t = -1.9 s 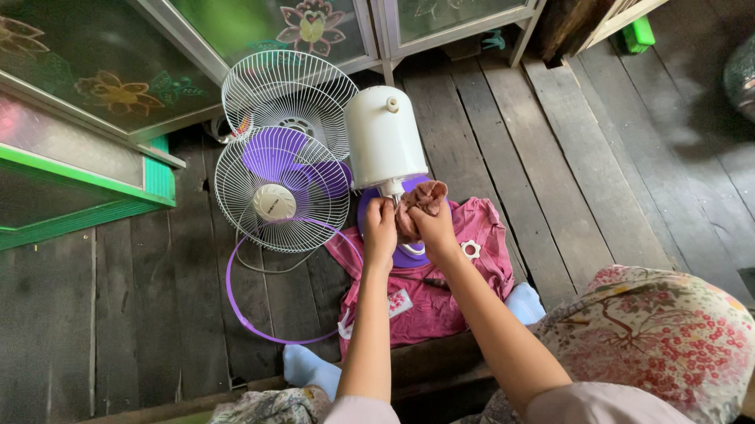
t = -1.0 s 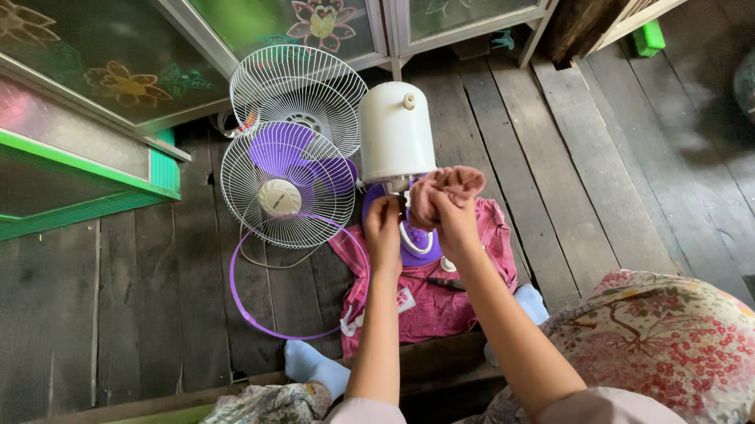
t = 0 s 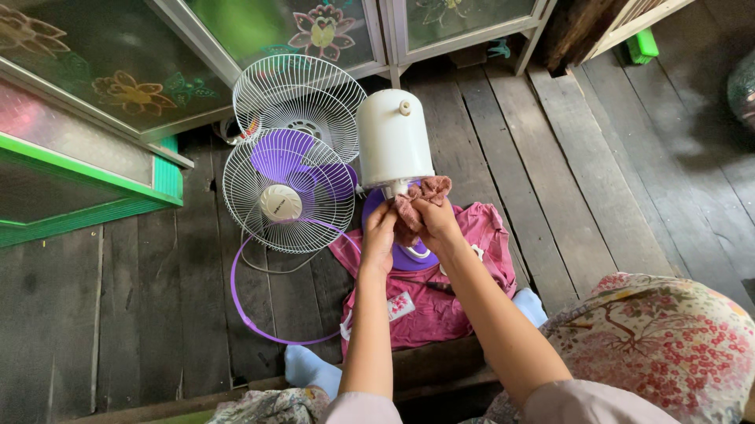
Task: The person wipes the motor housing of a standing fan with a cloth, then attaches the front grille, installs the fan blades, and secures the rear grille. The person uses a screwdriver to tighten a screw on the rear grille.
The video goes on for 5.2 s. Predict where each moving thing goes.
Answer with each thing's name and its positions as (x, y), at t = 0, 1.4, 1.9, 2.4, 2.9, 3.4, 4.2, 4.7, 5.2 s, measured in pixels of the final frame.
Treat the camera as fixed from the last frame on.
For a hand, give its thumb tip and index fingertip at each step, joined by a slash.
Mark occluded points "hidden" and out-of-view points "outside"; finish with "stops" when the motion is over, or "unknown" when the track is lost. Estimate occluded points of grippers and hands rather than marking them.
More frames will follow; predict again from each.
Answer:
pinkish-brown wiping cloth: (421, 200) (414, 222) (424, 197) (428, 231) (434, 229) (428, 201) (424, 202) (426, 210) (421, 196)
left hand: (395, 206)/(402, 198) (379, 213)/(386, 213) (394, 206)/(397, 202) (410, 202)/(392, 203) (388, 199)/(391, 207) (384, 203)/(397, 197) (390, 203)/(388, 208) (386, 199)/(389, 202) (402, 215)/(404, 211)
right hand: (411, 200)/(411, 191) (405, 226)/(407, 216) (408, 200)/(411, 193) (413, 239)/(413, 233) (420, 236)/(424, 230) (415, 202)/(419, 189) (412, 206)/(412, 195) (414, 213)/(415, 204) (404, 211)/(409, 206)

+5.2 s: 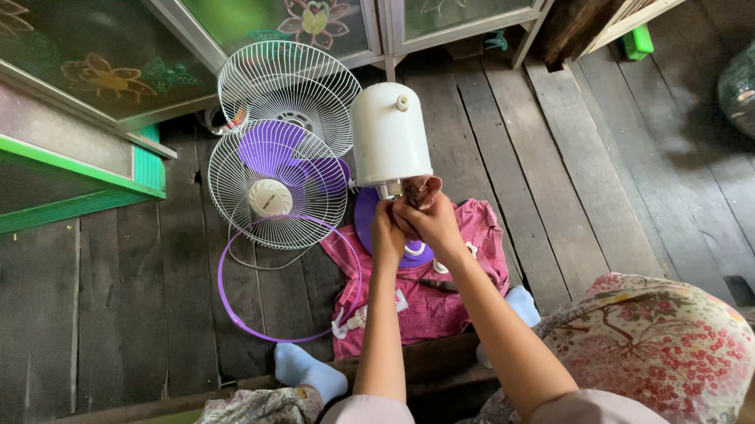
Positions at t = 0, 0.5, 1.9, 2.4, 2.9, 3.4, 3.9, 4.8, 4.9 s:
pinkish-brown wiping cloth: (419, 193) (454, 194) (433, 189) (446, 228) (429, 188) (427, 251) (416, 243) (377, 232) (377, 227)
standing fan with white motor housing and purple base: (392, 159) (392, 159) (413, 147) (410, 157) (406, 159) (409, 158) (399, 163) stops
left hand: (398, 211)/(400, 207) (333, 223)/(331, 208) (420, 126)/(406, 94) (425, 137)/(410, 106) (419, 135)/(404, 107) (425, 129)/(409, 95) (347, 227)/(343, 215) (381, 198)/(371, 184) (389, 206)/(379, 190)
right hand: (401, 208)/(406, 202) (440, 189)/(441, 183) (396, 176)/(397, 171) (433, 237)/(429, 225) (415, 191)/(414, 177) (426, 266)/(431, 252) (417, 262)/(400, 243) (434, 267)/(428, 229) (435, 266)/(428, 229)

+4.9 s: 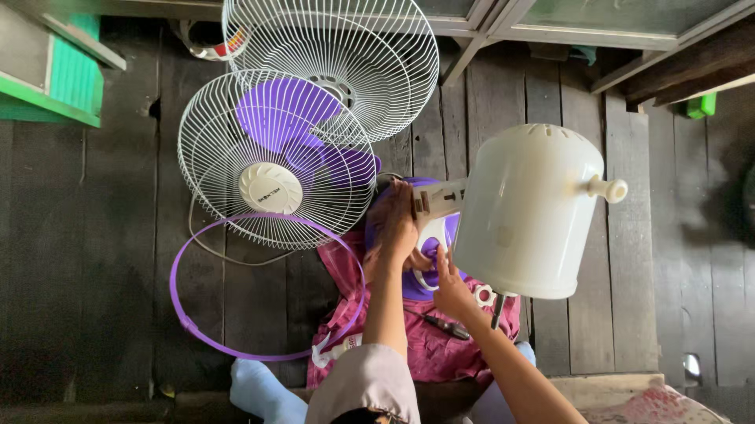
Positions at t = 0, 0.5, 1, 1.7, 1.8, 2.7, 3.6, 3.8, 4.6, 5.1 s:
pinkish-brown wiping cloth: (389, 230) (384, 279) (372, 241) (452, 286) (468, 282) (549, 116) (710, 124) (571, 112) (561, 211) (582, 154)
standing fan with white motor housing and purple base: (507, 218) (507, 218) (507, 218) (507, 218) (507, 218) (528, 239) (513, 217) (518, 219) (514, 219) (510, 221)
left hand: (413, 209)/(405, 185) (421, 279)/(397, 251) (393, 232)/(381, 203) (443, 273)/(444, 253) (437, 265)/(436, 242) (588, 239)/(544, 153) (564, 209)/(525, 115) (575, 214)/(530, 116) (560, 209)/(507, 116) (554, 206)/(508, 112)
right hand: (440, 289)/(445, 245) (442, 291)/(443, 245) (448, 289)/(444, 249) (451, 267)/(445, 263) (478, 268)/(472, 263) (537, 68)/(513, 91) outside (587, 62)/(569, 53) (559, 185)/(534, 166) (588, 121)/(566, 109)

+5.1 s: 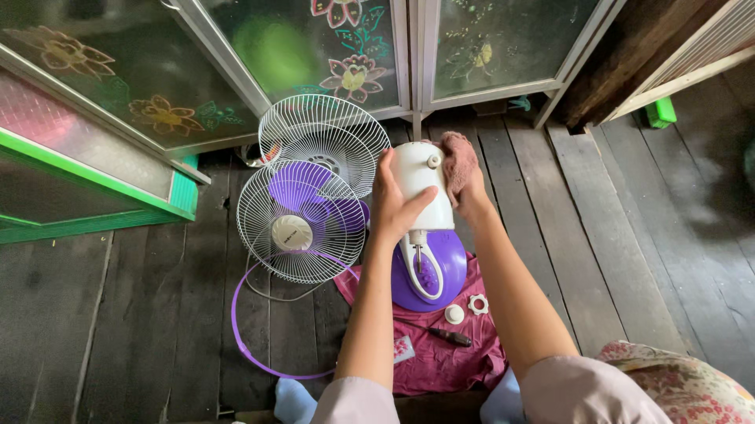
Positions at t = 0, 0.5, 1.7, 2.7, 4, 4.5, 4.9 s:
pinkish-brown wiping cloth: (459, 163) (461, 250) (431, 315) (432, 322) (442, 307) stops
white wire rear grille with open hub: (324, 147) (324, 147) (324, 147) (329, 148) (253, 303) (366, 347) (393, 342)
left hand: (433, 190)/(387, 147) (438, 188)/(392, 148) (370, 293)/(369, 287) (342, 148)/(354, 116) (247, 321)/(221, 285) outside/(342, 412) outside
right hand: (451, 144)/(438, 141) (453, 230)/(440, 225) (435, 296)/(438, 280) (433, 307)/(433, 301) (431, 298)/(424, 293) (460, 293)/(434, 306) (464, 308)/(456, 306)

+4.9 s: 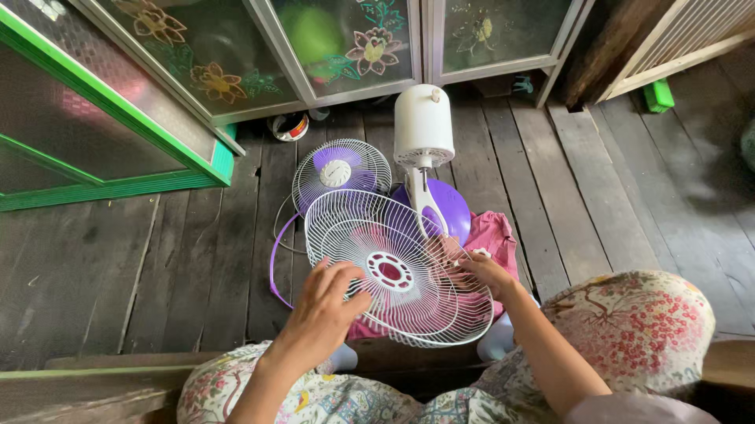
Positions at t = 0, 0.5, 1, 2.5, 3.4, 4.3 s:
white wire rear grille with open hub: (396, 269) (404, 287) (430, 268) (415, 264) (429, 214) (422, 133)
left hand: (347, 309)/(362, 303) (359, 233)/(364, 219) (444, 168)/(440, 97) (425, 125)/(406, 90) (317, 170)/(350, 171) (350, 198)/(342, 181)
right hand: (459, 260)/(452, 260) (459, 241)/(454, 227) (440, 218)/(429, 213) (424, 208)/(413, 207) (519, 160)/(503, 158) (532, 129)/(525, 118)

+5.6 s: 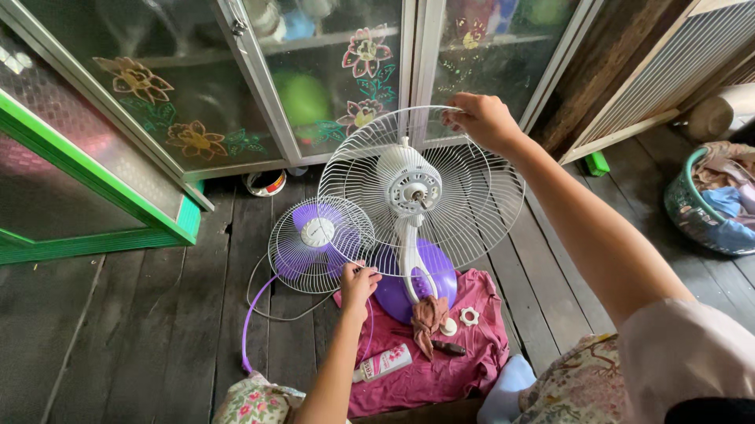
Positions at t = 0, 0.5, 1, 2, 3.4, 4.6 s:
left hand: (370, 268)/(364, 261) (381, 270)/(380, 270) (394, 277)/(394, 272) (401, 267)/(403, 266) (413, 265)/(420, 264) (409, 268)/(415, 266)
right hand: (450, 115)/(448, 114) (413, 106)/(410, 105) (400, 114)/(394, 110) (397, 119)/(392, 113) (432, 199)/(425, 173) (424, 212)/(413, 195)

